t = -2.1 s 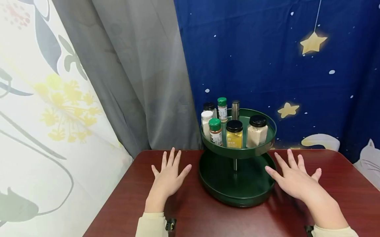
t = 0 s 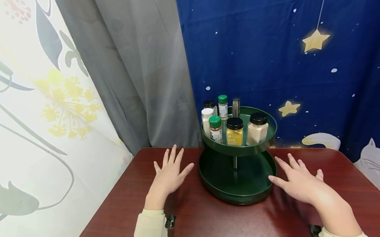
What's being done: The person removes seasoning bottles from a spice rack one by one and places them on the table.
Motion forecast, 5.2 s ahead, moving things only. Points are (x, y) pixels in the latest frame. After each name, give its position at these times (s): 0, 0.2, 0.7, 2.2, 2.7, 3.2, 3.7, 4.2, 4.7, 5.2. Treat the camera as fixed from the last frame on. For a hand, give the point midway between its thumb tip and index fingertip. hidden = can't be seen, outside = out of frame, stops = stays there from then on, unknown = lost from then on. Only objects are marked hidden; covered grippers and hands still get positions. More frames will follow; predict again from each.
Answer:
large black-lidded jar of beige powder: (257, 129) (257, 129) (257, 129) (259, 125) (275, 123) (282, 174) (289, 211) (291, 219) (292, 222) (292, 222)
right hand: (269, 167) (269, 162) (287, 123) (253, 111) (272, 106) (272, 163) (281, 202) (285, 210) (286, 218) (285, 219)

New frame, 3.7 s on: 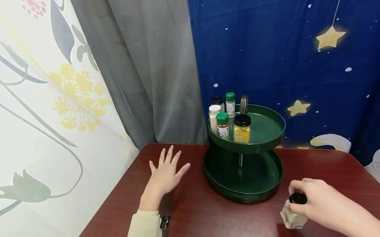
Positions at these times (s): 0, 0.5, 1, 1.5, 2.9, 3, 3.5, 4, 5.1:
large black-lidded jar of beige powder: (295, 211) (297, 219) (298, 223) stops
right hand: (287, 202) (291, 210) (291, 218) (290, 219) (278, 194) (277, 194) (278, 196) (273, 189) (237, 119)

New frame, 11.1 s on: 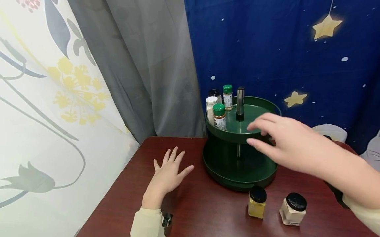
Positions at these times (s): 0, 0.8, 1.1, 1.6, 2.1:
right hand: (245, 139) (216, 110) (210, 111) (212, 109) (216, 106)

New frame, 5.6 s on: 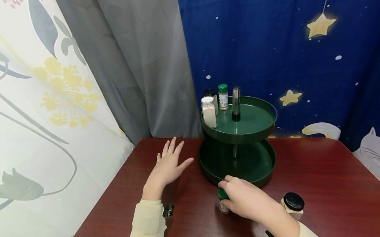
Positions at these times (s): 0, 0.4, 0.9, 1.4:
right hand: (218, 198) (216, 196) (218, 160) (216, 122)

